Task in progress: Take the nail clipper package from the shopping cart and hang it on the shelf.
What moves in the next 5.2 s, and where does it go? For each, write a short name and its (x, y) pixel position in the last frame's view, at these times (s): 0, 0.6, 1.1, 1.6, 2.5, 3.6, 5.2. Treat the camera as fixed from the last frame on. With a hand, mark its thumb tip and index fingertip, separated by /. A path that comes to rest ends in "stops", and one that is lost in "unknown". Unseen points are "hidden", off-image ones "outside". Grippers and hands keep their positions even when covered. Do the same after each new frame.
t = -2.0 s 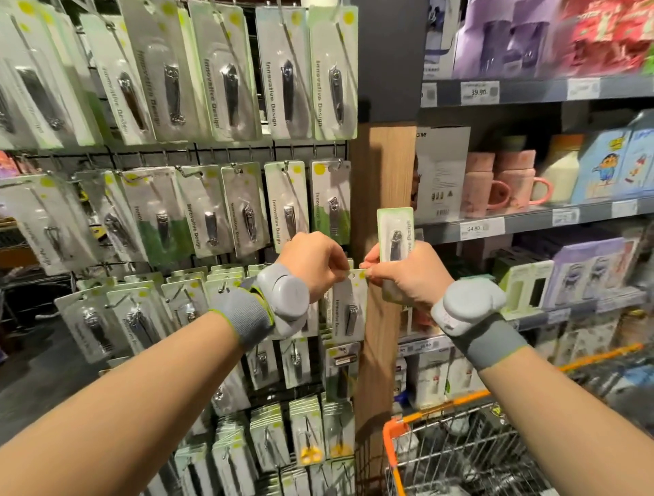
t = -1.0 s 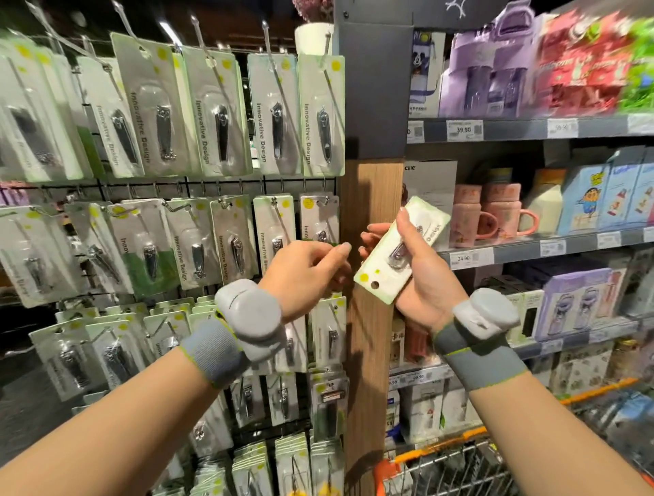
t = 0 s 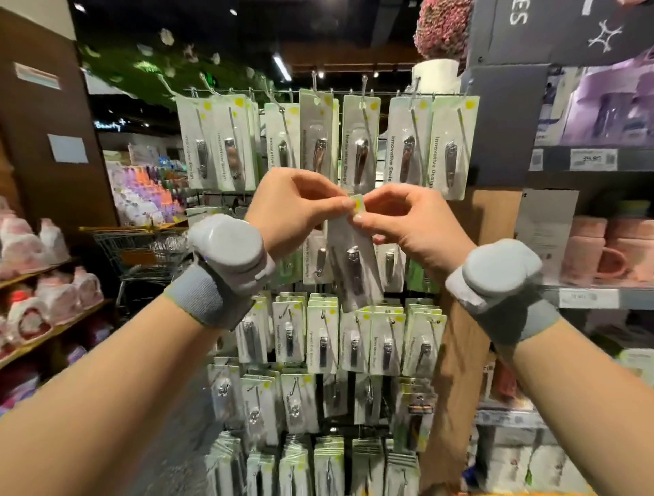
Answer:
silver nail clipper package: (354, 258) (283, 265) (298, 260) (310, 252) (314, 251) hidden hidden
left hand: (356, 202)/(351, 201) (279, 235)/(273, 233) (293, 231)/(285, 230) (304, 213)/(307, 211) (308, 199)/(307, 204) outside outside
right hand: (350, 221)/(354, 210) (330, 237)/(332, 227) (327, 216)/(322, 213) (320, 209)/(317, 210) (328, 206)/(327, 201) outside outside

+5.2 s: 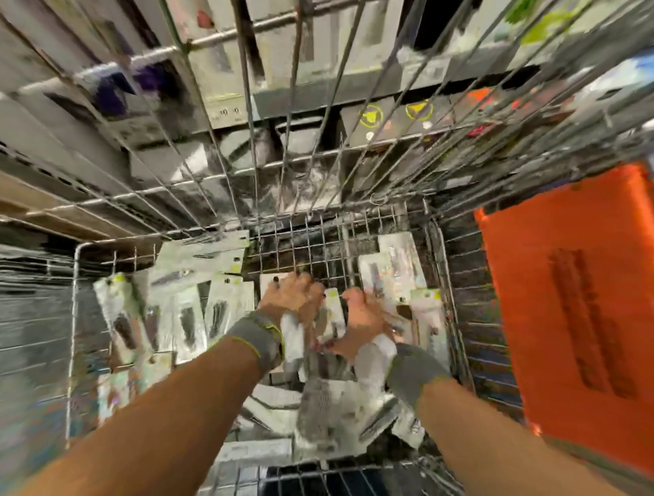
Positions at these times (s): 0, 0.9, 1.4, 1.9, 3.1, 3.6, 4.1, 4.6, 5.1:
dark nail clipper package: hidden hidden hidden hidden hidden hidden (306, 285) (283, 290) (153, 280)
large nail clipper package: hidden hidden hidden hidden (304, 263) (307, 268) (348, 268) (354, 245) (249, 185)
nail clipper package with green edge: hidden hidden hidden hidden (335, 290) (339, 293) (377, 293) (393, 277) (370, 252)
bunch of nail clipper packages: (332, 315) (319, 330) (320, 314) (309, 321) (322, 295) (323, 284) (359, 282) (371, 267) (304, 229)
left hand: (317, 312)/(320, 290) (298, 326)/(308, 301) unknown
right hand: (320, 339)/(341, 296) (304, 361)/(322, 317) (301, 320)/(326, 291) (287, 324)/(286, 304) (301, 256)/(298, 250) (317, 247)/(314, 248) (356, 237)/(344, 244) (349, 214)/(345, 225) (259, 100)/(234, 160)

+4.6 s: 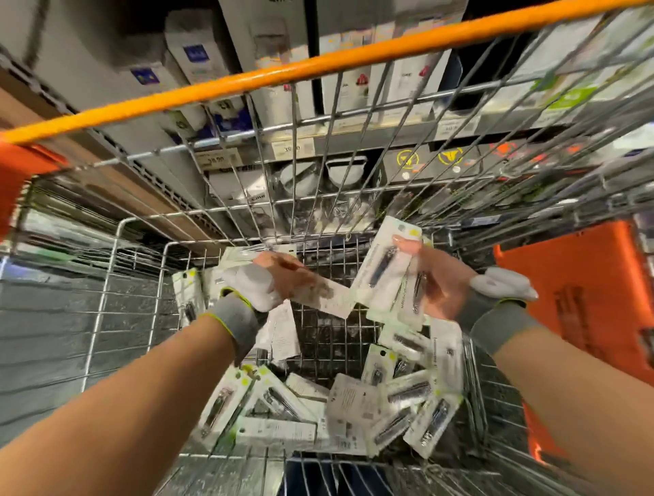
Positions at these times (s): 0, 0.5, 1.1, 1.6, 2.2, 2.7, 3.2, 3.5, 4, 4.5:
dark nail clipper package: (324, 295) (265, 262) outside hidden hidden hidden hidden hidden hidden hidden
large nail clipper package: (386, 263) (338, 214) hidden hidden hidden hidden hidden hidden hidden hidden
nail clipper package with green edge: (416, 291) (404, 258) hidden hidden hidden hidden hidden hidden hidden hidden
bunch of nail clipper packages: (399, 281) (367, 241) hidden hidden hidden hidden hidden hidden hidden hidden
left hand: (312, 278)/(310, 275) (227, 256)/(245, 222) unknown
right hand: (385, 238)/(380, 247) (353, 173)/(330, 199) unknown

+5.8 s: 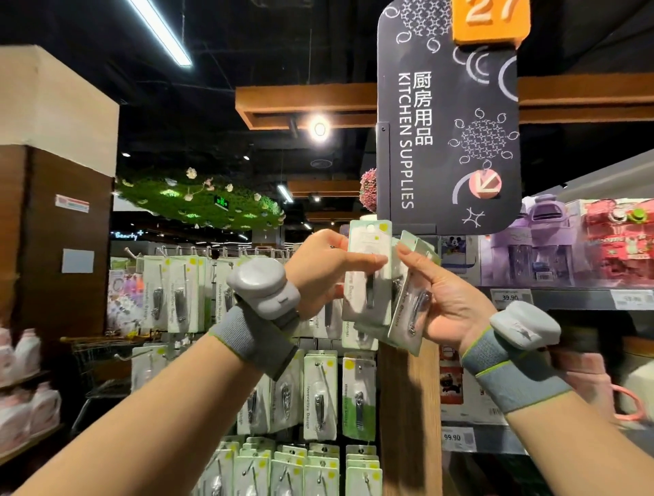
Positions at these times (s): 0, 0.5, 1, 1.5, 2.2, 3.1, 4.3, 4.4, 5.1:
large nail clipper package: (368, 272) (262, 241) (175, 267) (196, 284) (197, 287) (209, 289) (208, 293) (214, 291) (179, 300)
large nail clipper package: hidden (331, 285) (252, 286) (245, 282) (266, 279) (239, 271) (224, 270) (223, 270) (196, 287)
nail clipper package with green edge: (412, 305) (358, 300) (272, 297) (266, 288) (294, 287) (267, 275) (253, 273) (251, 273) (225, 286)
bunch of nail clipper packages: (405, 294) (345, 284) (264, 281) (257, 276) (286, 277) (260, 266) (245, 266) (244, 266) (222, 275)
left hand: (386, 262)/(384, 262) (268, 238)/(265, 190) (186, 247)/(175, 225) (209, 249)/(206, 247) (208, 250)/(209, 246) (204, 246)/(213, 244) (209, 254)/(220, 256) (210, 254)/(219, 257) (189, 253)/(194, 238)
right hand: (392, 254)/(375, 250) (332, 252)/(334, 253) (260, 253)/(251, 255) (247, 253)/(245, 253) (261, 251)/(270, 254) (239, 248)/(243, 248) (217, 246)/(233, 250) (217, 247)/(231, 250) (193, 257)/(206, 260)

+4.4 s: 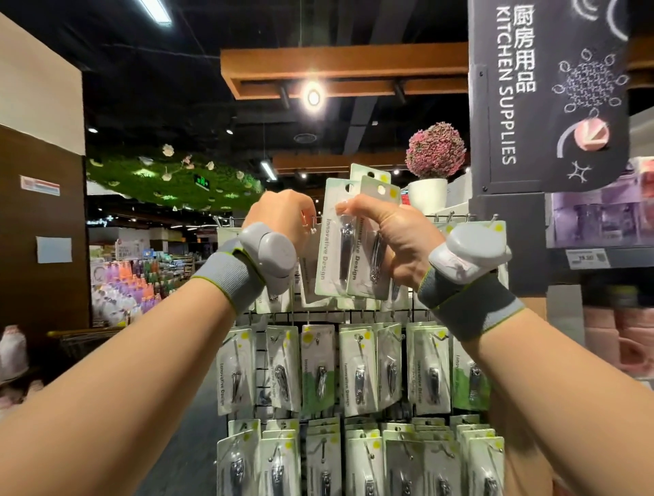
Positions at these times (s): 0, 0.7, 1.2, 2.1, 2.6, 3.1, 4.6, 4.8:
large nail clipper package: (309, 264) (270, 277) (270, 277) (270, 277) (270, 277) (270, 277) (270, 277) hidden
large nail clipper package: (336, 237) (299, 255) (273, 187) (305, 241) (350, 257) (376, 256) (339, 275) (373, 258)
nail clipper package with green edge: (373, 239) (352, 255) (379, 217) (428, 229) (496, 233) (515, 227) (455, 233) (459, 230)
bunch of nail clipper packages: (363, 231) (345, 242) (372, 199) (421, 213) (488, 218) (507, 211) (443, 216) (447, 214)
left hand: (299, 222)/(314, 225) (311, 217)/(308, 200) (257, 175)/(248, 167) (308, 208)/(303, 190) (348, 220)/(349, 208) (368, 217)/(372, 201) (348, 236)/(349, 223) (379, 221)/(379, 210)
right hand: (336, 209)/(338, 215) (313, 222)/(315, 226) (345, 170)/(347, 176) (391, 185)/(386, 186) (471, 183)/(474, 184) (486, 183)/(485, 181) (411, 202)/(408, 202) (422, 196)/(414, 201)

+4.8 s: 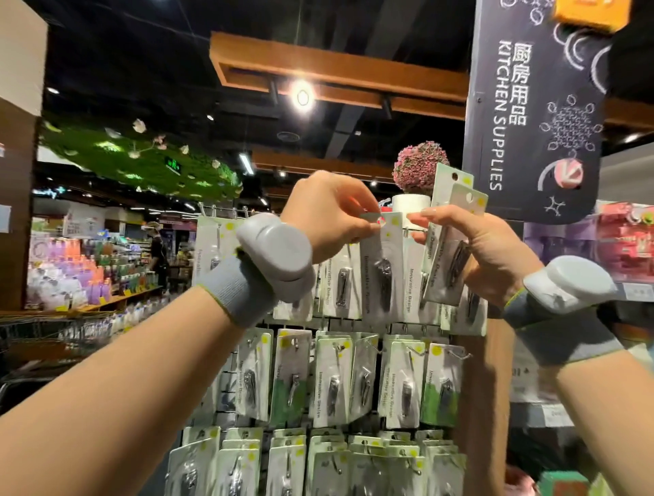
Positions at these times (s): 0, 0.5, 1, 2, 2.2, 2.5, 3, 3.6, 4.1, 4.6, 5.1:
large nail clipper package: (382, 268) (387, 261) (380, 272) (402, 289) (402, 289) (402, 289) (402, 289) hidden hidden hidden hidden
nail clipper package with green edge: (455, 248) (460, 251) (455, 243) (442, 239) (447, 234) (437, 229) (409, 242) (351, 294) (222, 262) (194, 259) (215, 264)
bunch of nail clipper packages: (445, 230) (451, 237) (446, 230) (452, 235) (462, 226) (472, 220) (478, 221) (391, 263) (259, 230) (222, 234) (235, 243)
left hand: (376, 229)/(377, 218) (395, 214)/(399, 208) (381, 211)/(387, 213) (460, 241)/(436, 206) (470, 237)/(441, 202) (460, 228)/(440, 215) (420, 241)/(404, 179) (343, 245)/(343, 233) (215, 208)/(214, 201) (196, 206)/(196, 201) (208, 219)/(208, 212)
right hand: (424, 209)/(411, 213) (424, 214)/(419, 217) (422, 209)/(422, 209) (467, 182)/(414, 197) (456, 184)/(422, 193) (458, 180)/(427, 188) (465, 201)/(453, 198) (375, 249)/(359, 246) (233, 215)/(240, 210) (195, 220)/(202, 211) (211, 230)/(211, 225)

